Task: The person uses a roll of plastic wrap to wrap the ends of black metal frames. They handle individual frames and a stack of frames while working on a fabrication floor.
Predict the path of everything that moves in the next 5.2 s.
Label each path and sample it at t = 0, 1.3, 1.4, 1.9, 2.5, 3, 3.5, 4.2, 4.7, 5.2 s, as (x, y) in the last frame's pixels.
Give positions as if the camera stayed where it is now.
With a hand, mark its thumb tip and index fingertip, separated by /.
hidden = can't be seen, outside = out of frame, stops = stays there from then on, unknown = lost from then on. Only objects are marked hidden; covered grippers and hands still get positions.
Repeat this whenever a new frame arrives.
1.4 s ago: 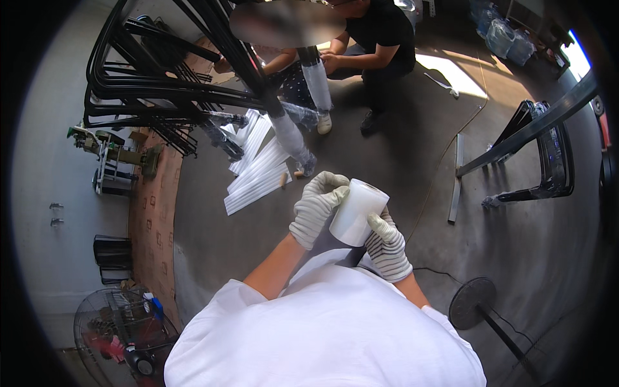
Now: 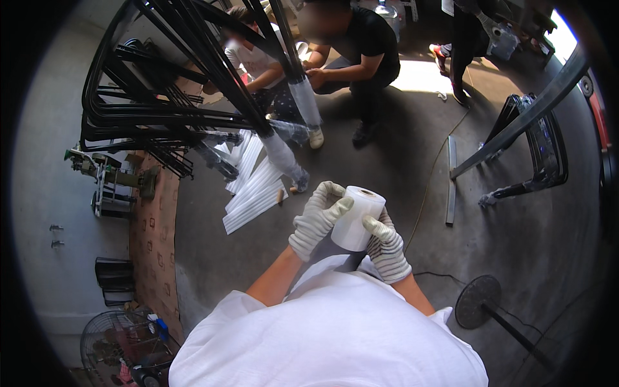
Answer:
roll of clear plastic wrap: (358, 219) (355, 222) (354, 222) (346, 206) (352, 208) (357, 210) (350, 216) (216, 207) (160, 174) (169, 152)
left hand: (349, 201)/(344, 194) (343, 192)/(339, 201) (344, 191)/(339, 201) (322, 207)/(318, 185) (330, 205)/(328, 200) (332, 203)/(333, 201) (328, 208)/(328, 206) (202, 210)/(206, 207) (161, 190)/(162, 184) (175, 160)/(172, 150)
right hand: (369, 221)/(364, 198) (366, 221)/(361, 201) (366, 221)/(360, 201) (366, 200)/(347, 185) (355, 213)/(354, 186) (363, 210)/(358, 187) (358, 211)/(351, 194) (202, 199)/(205, 191) (156, 164)/(160, 162) (168, 143)/(170, 143)

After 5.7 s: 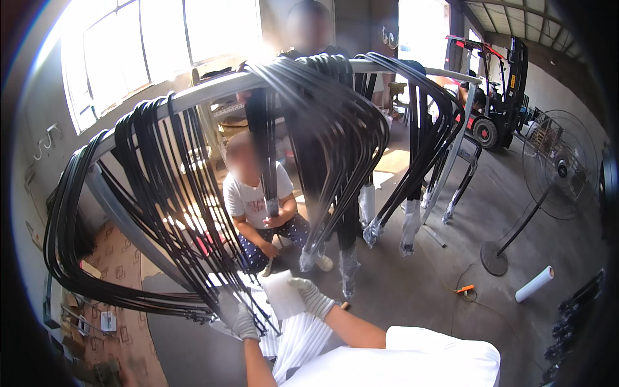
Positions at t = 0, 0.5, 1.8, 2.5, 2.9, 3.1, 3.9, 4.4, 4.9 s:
roll of clear plastic wrap: (283, 294) (270, 292) (381, 173) (372, 162) (377, 165) (378, 163) (409, 153) (387, 149) (364, 144)
bundle of black metal frames: (343, 131) (343, 131) (307, 133) (298, 127) (298, 130) (298, 127) (295, 134) (308, 195) (288, 125)
left hand: (239, 305)/(220, 294) (235, 293)/(214, 285) (322, 88)/(368, 91) (290, 79)/(347, 75) (302, 83)/(349, 84) (299, 79)/(343, 78) (251, 98)/(304, 105) (286, 99)/(312, 104) (273, 88)/(311, 86)
right hand: (287, 282)/(274, 285) (281, 277)/(264, 277) (415, 156)/(367, 138) (410, 144)/(363, 128) (415, 146)/(370, 131) (416, 145)/(370, 129) (455, 143)/(395, 114) (408, 115)/(366, 102) (404, 122)/(360, 111)

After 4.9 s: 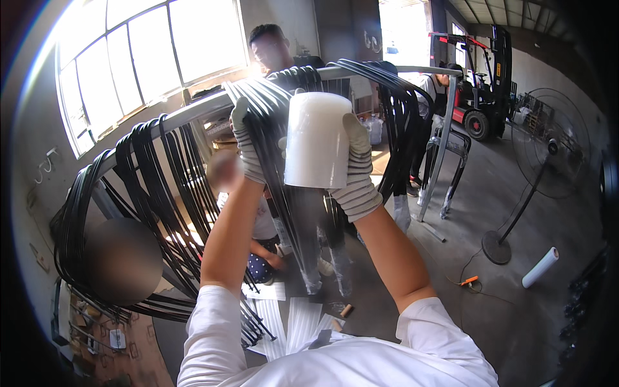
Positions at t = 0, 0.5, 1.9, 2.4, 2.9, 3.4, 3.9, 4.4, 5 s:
roll of clear plastic wrap: (317, 140) (354, 170) (445, 233) (439, 200) (434, 191) (454, 182) (462, 196) (455, 216) (422, 265)
bundle of black metal frames: (274, 135) (280, 205) (362, 169) stops
left hand: (242, 104)/(274, 98) (222, 142)/(243, 126) (449, 228)/(442, 235) (440, 195)/(435, 203) (435, 186)/(433, 196) (448, 187)/(441, 187) (455, 194)/(447, 194) (452, 226)/(452, 223) (422, 275)/(414, 279)
right hand: (348, 116)/(312, 112) (394, 157)/(345, 141) (465, 217)/(465, 217) (460, 193)/(459, 197) (454, 175)/(452, 177) (460, 174)/(456, 177) (466, 192)/(460, 193) (455, 201)/(443, 217) (423, 255)/(403, 268)

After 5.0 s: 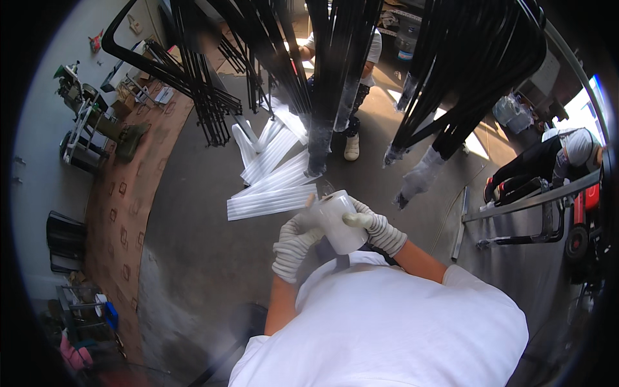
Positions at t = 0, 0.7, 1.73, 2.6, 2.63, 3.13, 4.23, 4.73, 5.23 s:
roll of clear plastic wrap: (341, 223) (330, 162) (456, 311) (481, 299) (484, 299) (500, 301) (548, 293) (569, 282) (573, 271)
left hand: (325, 228)/(319, 220) (306, 160)/(306, 157) (461, 301)/(459, 295) (489, 281)/(487, 277) (486, 278)/(487, 275) (504, 287)/(503, 284) (551, 268)/(551, 267) (559, 255)/(561, 252) (556, 245)/(556, 245)
right hand: (347, 213)/(330, 200) (347, 160)/(335, 149) (466, 323)/(461, 303) (490, 312)/(486, 294) (494, 311)/(489, 291) (505, 313)/(503, 298) (552, 300)/(548, 291) (571, 285)/(568, 282) (576, 274)/(573, 272)

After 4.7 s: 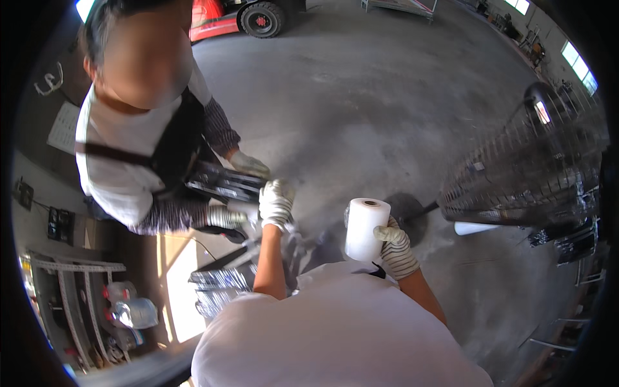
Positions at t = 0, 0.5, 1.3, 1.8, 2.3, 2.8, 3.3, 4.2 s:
roll of clear plastic wrap: (367, 230) (321, 125) (287, 64) (237, 68) (174, 86) (138, 106) (116, 122) (70, 242)
left hand: (292, 190)/(285, 182) (272, 176)/(273, 175) (286, 89)/(281, 90) (243, 63)/(229, 75) (174, 82)/(170, 94) (136, 100)/(134, 116) (114, 116)/(114, 133) (66, 239)/(67, 250)
right hand: (377, 231)/(361, 207) (328, 115)/(319, 114) (292, 52)/(282, 63) (237, 60)/(229, 67) (168, 49)/(156, 56) (136, 33)/(127, 33) (100, 62)/(95, 63) (66, 237)/(72, 255)

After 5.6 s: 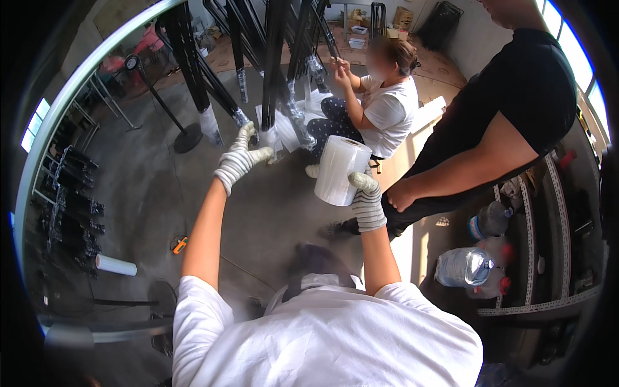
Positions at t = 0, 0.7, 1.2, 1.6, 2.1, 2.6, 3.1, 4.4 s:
roll of clear plastic wrap: (341, 171) (305, 102) (308, 100) (323, 109) (353, 121) (336, 117) (311, 112) (303, 133)
bundle of black metal frames: (273, 53) (274, 41) (276, 44) (258, 50) (264, 54) (267, 51) (267, 37) (267, 37)
left hand: (270, 154)/(251, 124) (279, 58)/(280, 52) (286, 58)/(286, 49) (264, 71)/(261, 56) (288, 107)/(288, 101) (289, 110)/(288, 105) (302, 103)/(307, 98) (285, 107)/(290, 113)
right hand: (352, 181)/(333, 156) (314, 108)/(305, 89) (315, 103)/(312, 89) (333, 112)/(327, 97) (362, 126)/(355, 107) (343, 121)/(340, 106) (315, 115)/(320, 103) (329, 128)/(309, 120)

